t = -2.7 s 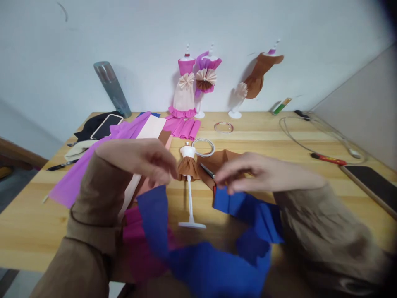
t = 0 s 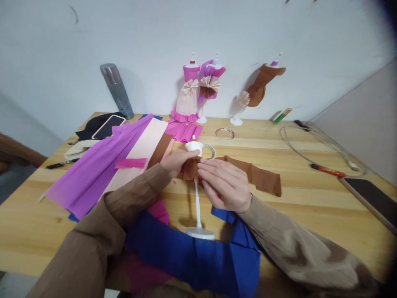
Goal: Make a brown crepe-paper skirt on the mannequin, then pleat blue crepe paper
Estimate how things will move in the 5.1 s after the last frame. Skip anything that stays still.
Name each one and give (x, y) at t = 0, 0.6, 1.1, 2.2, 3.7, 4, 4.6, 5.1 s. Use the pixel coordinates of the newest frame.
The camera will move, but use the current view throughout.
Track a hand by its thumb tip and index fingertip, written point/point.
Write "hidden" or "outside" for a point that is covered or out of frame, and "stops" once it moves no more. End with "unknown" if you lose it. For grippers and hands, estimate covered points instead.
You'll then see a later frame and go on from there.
small white mannequin with brown skirt: (195, 172) (190, 169) (190, 174) (190, 163) stops
long blue crepe paper strip: (195, 259) (195, 259) (195, 259) (161, 252) (241, 208) (219, 234) (221, 251) (221, 266)
right hand: (205, 180)/(193, 175) (206, 172)/(199, 169) (214, 162)/(212, 171) unknown

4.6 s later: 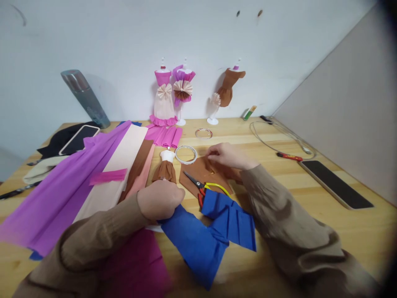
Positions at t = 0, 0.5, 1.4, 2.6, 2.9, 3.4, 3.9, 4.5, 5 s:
long blue crepe paper strip: (203, 261) (206, 277) (197, 257) stops
white tape roll: (186, 155) (186, 155) (197, 157) (194, 168) (196, 173) (191, 161) (199, 165) (193, 157) (192, 156)
right hand: (210, 156)/(207, 157) (194, 161)/(190, 164) (215, 149)/(214, 155) (204, 165)/(200, 169) (207, 171)/(208, 178) (207, 161)/(202, 161) (223, 151)/(221, 157) (234, 143)/(231, 154) (221, 135)/(216, 131)

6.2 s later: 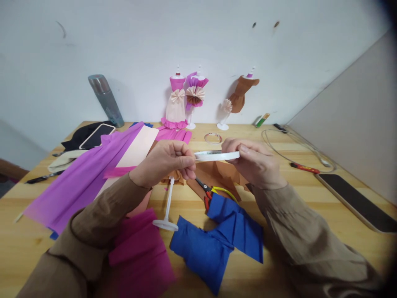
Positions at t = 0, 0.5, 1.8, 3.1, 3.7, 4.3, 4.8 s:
white tape roll: (217, 156) (217, 157) (205, 154) (205, 144) (202, 138) (167, 110) (174, 109)
left hand: (201, 162)/(192, 164) (197, 160)/(192, 161) (187, 151)/(190, 156) (185, 150)/(188, 156) (183, 139)/(177, 144) (157, 125)/(159, 126) (160, 124)/(162, 126)
right hand: (237, 146)/(234, 162) (235, 147)/(233, 163) (217, 169)/(216, 173) (225, 152)/(224, 145) (234, 140)/(235, 141) (206, 173)/(209, 179) (217, 186)/(218, 190)

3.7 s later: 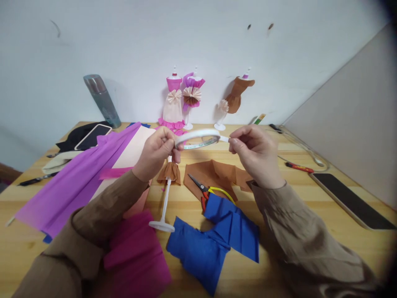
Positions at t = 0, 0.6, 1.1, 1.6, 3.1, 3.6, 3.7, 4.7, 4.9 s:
white tape roll: (198, 139) (163, 111) (170, 110) (173, 109) (155, 95) (174, 103) (179, 107) (190, 117) (183, 109)
scissors with red and yellow handles: (206, 190) (206, 190) (207, 191) (206, 191) (200, 165) (198, 172) (198, 173) stops
left hand: (178, 139)/(173, 144) (153, 125)/(155, 127) (156, 125)/(158, 126) (160, 122)/(159, 128) (142, 114)/(141, 119) (154, 119)/(152, 128) (158, 122)/(156, 131) (163, 128)/(161, 133) (161, 123)/(157, 132)
right hand: (229, 140)/(230, 141) (203, 174)/(206, 179) (214, 186)/(214, 191) (219, 191)/(218, 192) (222, 169)/(193, 161) (220, 158)/(189, 177) (217, 158)/(190, 177) (213, 163)/(191, 179) (216, 165)/(194, 181)

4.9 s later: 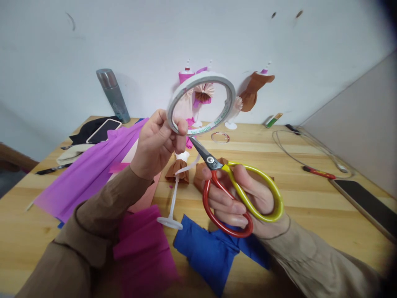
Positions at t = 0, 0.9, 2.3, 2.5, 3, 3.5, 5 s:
white tape roll: (202, 103) (180, 87) (196, 110) (204, 121) (215, 162) (212, 158) (228, 166)
scissors with red and yellow handles: (223, 174) (197, 210) stops
left hand: (177, 118)/(171, 128) (166, 106)/(161, 116) (182, 120)/(176, 126) (189, 127)/(185, 133) (198, 156)/(198, 158) (197, 158)/(196, 160) (209, 168)/(205, 168)
right hand: (235, 165)/(209, 180) (205, 206)/(201, 214) (262, 161)/(273, 164) (257, 154)/(258, 150) (231, 161)/(216, 167) (224, 158)/(222, 166) (254, 170)/(241, 173)

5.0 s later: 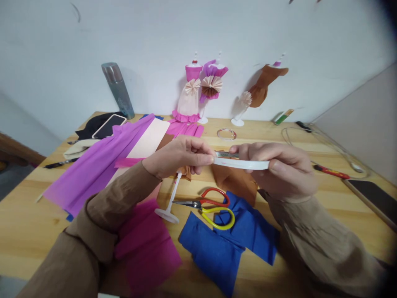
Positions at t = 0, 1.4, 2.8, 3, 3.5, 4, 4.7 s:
long blue crepe paper strip: (212, 251) (212, 251) (221, 260) (222, 244) (231, 222) (230, 186) (206, 214)
white tape roll: (240, 161) (196, 113) (152, 61) (177, 101) (202, 139) (198, 127) (201, 125)
left hand: (219, 164)/(214, 163) (188, 112)/(195, 124) (159, 111)/(156, 113) (174, 130)/(179, 134) (200, 151)/(203, 154) (199, 139)/(197, 141) (194, 139)/(199, 139)
right hand: (270, 165)/(255, 169) (208, 201)/(207, 209) (200, 220)/(202, 207) (195, 201)/(192, 175) (221, 169)/(227, 167) (258, 126)/(271, 130) (224, 194)/(216, 195)

